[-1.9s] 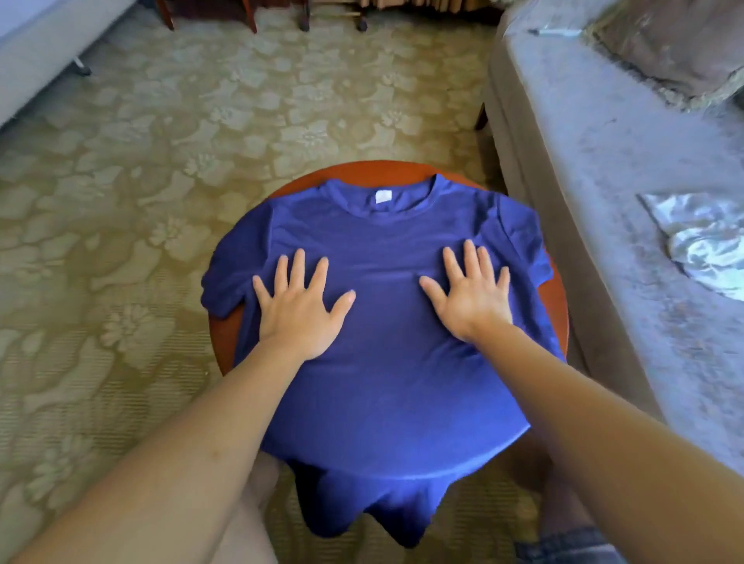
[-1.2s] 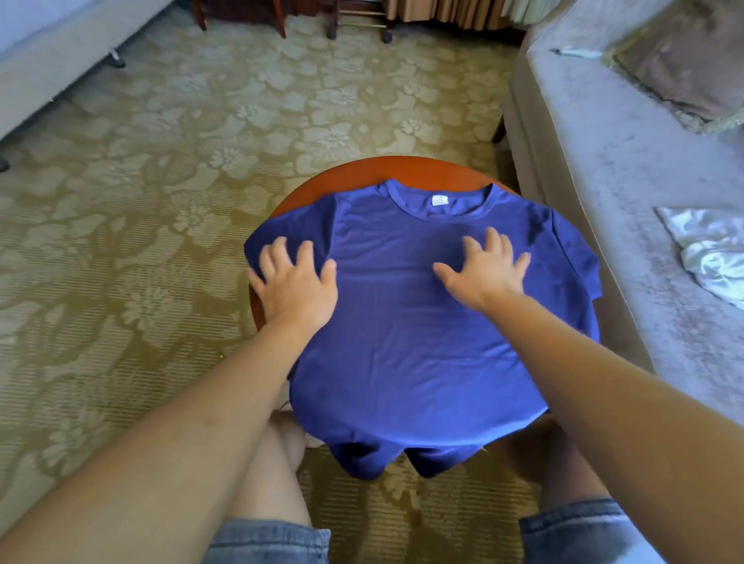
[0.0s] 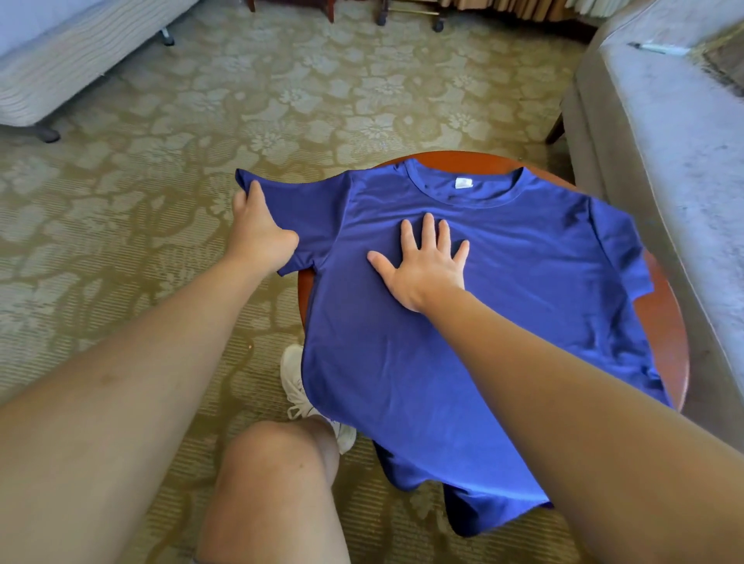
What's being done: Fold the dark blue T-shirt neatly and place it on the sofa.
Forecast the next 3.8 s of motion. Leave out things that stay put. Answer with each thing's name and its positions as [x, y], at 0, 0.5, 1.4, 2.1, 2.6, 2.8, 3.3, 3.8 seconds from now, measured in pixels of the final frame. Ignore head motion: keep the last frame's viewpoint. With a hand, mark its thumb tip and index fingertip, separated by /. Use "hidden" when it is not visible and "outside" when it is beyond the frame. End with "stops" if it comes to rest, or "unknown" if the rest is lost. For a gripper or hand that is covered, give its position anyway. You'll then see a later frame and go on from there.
dark blue T-shirt: [453, 331] [463, 330] [471, 340] [470, 336] [464, 336] [458, 335] [450, 329] [454, 336]
left hand: [286, 230]/[246, 179] [423, 254]/[386, 195] [532, 283]/[497, 238] [531, 287]/[522, 242] [530, 288]/[518, 245] stops
right hand: [372, 252]/[407, 219] [482, 268]/[508, 241] [617, 260]/[645, 243] [625, 220]/[623, 216] [649, 226]/[663, 232] [698, 222]/[673, 217] [670, 283]/[656, 287] [722, 253]/[741, 223]

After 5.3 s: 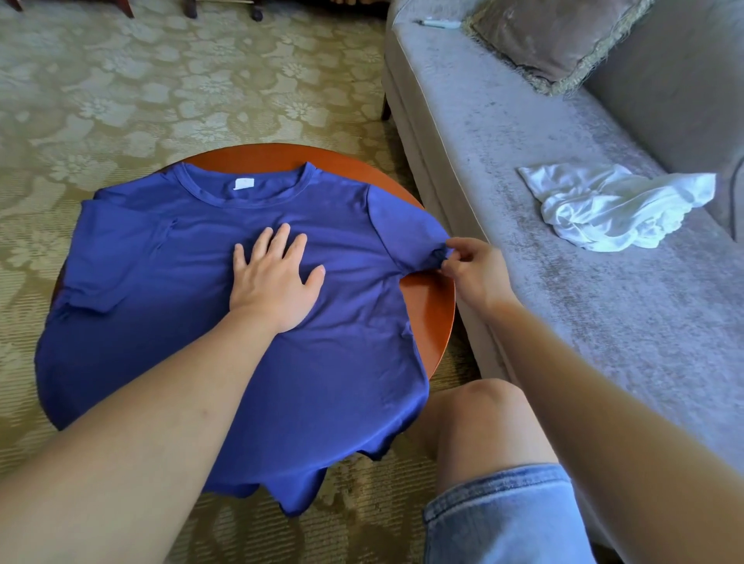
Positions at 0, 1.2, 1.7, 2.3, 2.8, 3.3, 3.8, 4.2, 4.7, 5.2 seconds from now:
dark blue T-shirt: [256, 331] [255, 287] [252, 290] [262, 294] [261, 293] [264, 294] [268, 291] [267, 291] [265, 282] [268, 297]
left hand: [319, 264]/[299, 229] [371, 242]/[351, 211] [376, 250]/[357, 216] [428, 256]/[407, 263] [424, 259]/[406, 279] [430, 261]/[414, 271] [406, 267]/[404, 270] [423, 269]/[436, 263] [432, 271]/[427, 274] [451, 281]/[456, 260]
right hand: [450, 263]/[446, 245] [460, 262]/[455, 242] [437, 252]/[431, 240] [447, 236]/[440, 223] [463, 241]/[447, 223] [457, 221]/[447, 224] [462, 214]/[451, 220] [460, 213]/[451, 221] [461, 208]/[446, 223] [463, 220]/[454, 218]

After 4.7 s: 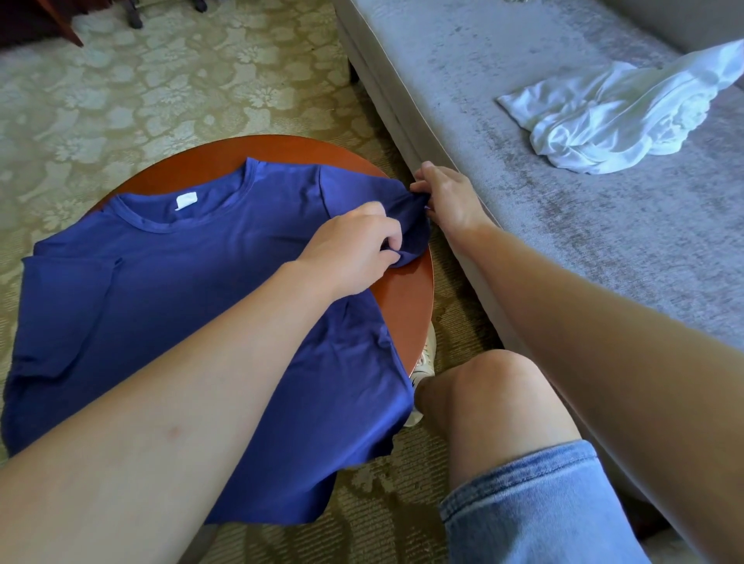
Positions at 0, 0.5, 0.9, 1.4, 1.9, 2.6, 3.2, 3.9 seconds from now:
dark blue T-shirt: [215, 302] [224, 317] [223, 321] [243, 345] [246, 344] [279, 324] [262, 321] [243, 333]
left hand: [397, 248]/[393, 251] [418, 255]/[421, 228] [342, 258]/[314, 223] [266, 247]/[236, 213] [113, 320]/[63, 299] [157, 265]/[110, 250] [82, 344]/[37, 309] [32, 400]/[45, 349]
right hand: [420, 165]/[409, 187] [427, 178]/[417, 178] [426, 200]/[453, 197] [406, 217]/[422, 184] [243, 264]/[225, 208] [287, 234]/[312, 196] [348, 264]/[376, 210] [410, 286]/[402, 238]

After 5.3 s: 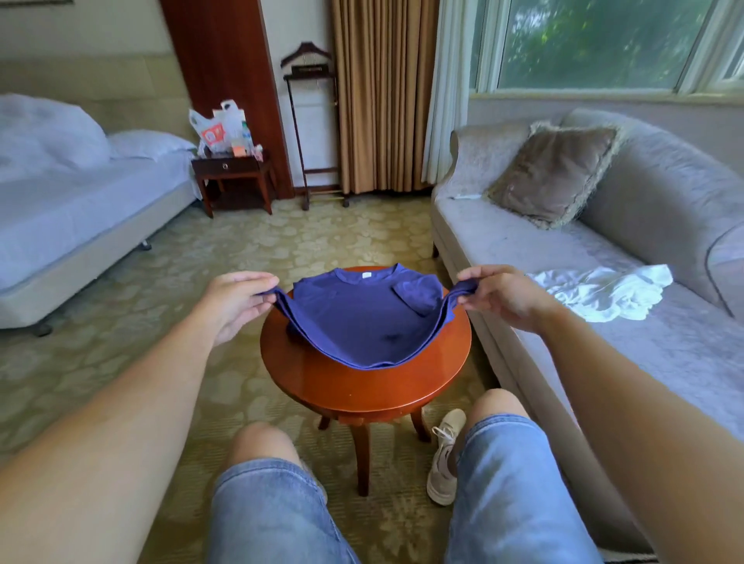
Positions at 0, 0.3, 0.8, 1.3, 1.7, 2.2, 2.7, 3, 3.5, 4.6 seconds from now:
dark blue T-shirt: [366, 320] [373, 330] [373, 322] [372, 328] [373, 326] [370, 328] [374, 321] [400, 323] [395, 318] [376, 337]
left hand: [276, 283]/[277, 278] [263, 275]/[269, 266] [259, 274]/[260, 272] [302, 265]/[282, 262] [314, 316]/[286, 303] [304, 320]/[305, 309] [335, 288]/[335, 268] [419, 285]/[405, 272] [394, 337]/[370, 315] [336, 329]/[303, 309]
right hand: [478, 298]/[462, 283] [482, 275]/[479, 276] [485, 268]/[485, 276] [431, 260]/[444, 253] [407, 316]/[421, 305] [407, 320]/[421, 307] [416, 317]/[422, 317] [436, 293]/[428, 312] [426, 318]/[420, 313] [418, 325]/[442, 310]

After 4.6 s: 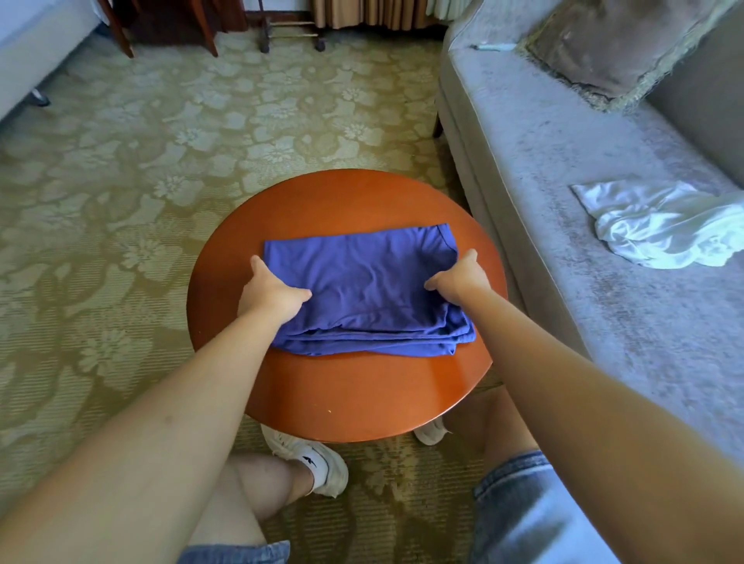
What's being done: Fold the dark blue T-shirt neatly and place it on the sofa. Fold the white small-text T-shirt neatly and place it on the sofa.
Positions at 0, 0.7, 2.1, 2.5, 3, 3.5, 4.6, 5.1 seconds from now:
dark blue T-shirt: [366, 291] [589, 393] outside hidden hidden hidden hidden hidden
white T-shirt with small text: [663, 221] [663, 221] [663, 221] [663, 221] [663, 221] [659, 239] [493, 209] [321, 198]
left hand: [307, 288]/[252, 253] [504, 334]/[509, 280] [716, 345]/[672, 297] [517, 239]/[501, 214] [487, 233]/[478, 220] [494, 271]/[483, 247] unknown
right hand: [430, 283]/[466, 257] outside outside [629, 287]/[632, 274] [605, 252]/[634, 237] [625, 304]/[639, 276] unknown

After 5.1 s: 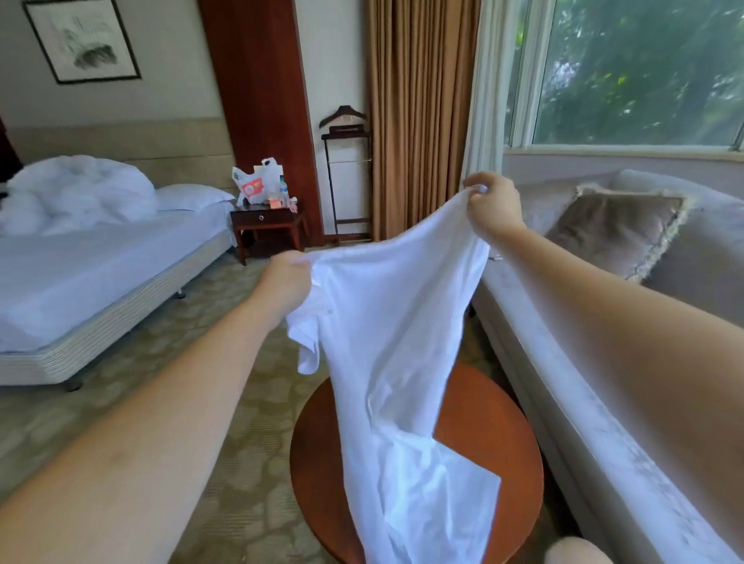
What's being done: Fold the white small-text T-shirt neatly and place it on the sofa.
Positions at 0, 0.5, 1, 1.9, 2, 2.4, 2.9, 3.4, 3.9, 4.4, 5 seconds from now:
white T-shirt with small text: [398, 378] [416, 372] [433, 416] [435, 383] [427, 382] [416, 403] [438, 407] [424, 396] [473, 418] [419, 421] [406, 462]
left hand: [303, 262]/[313, 273] [326, 258]/[326, 274] [370, 313]/[372, 329] [343, 213]/[332, 239] [321, 194]/[317, 221] [300, 249]/[351, 232] [345, 236]/[326, 259] [293, 227]/[311, 218] [255, 105]/[268, 82] [341, 252]/[335, 251] [388, 426]/[372, 407]
right hand: [482, 196]/[463, 182] [522, 207]/[508, 203] [494, 182]/[472, 167] [515, 177]/[480, 167] [508, 189]/[489, 186] [516, 207]/[502, 206] [521, 245]/[507, 247] [514, 213]/[504, 218] [691, 36]/[684, 42] [490, 240]/[495, 242] [416, 452]/[427, 430]

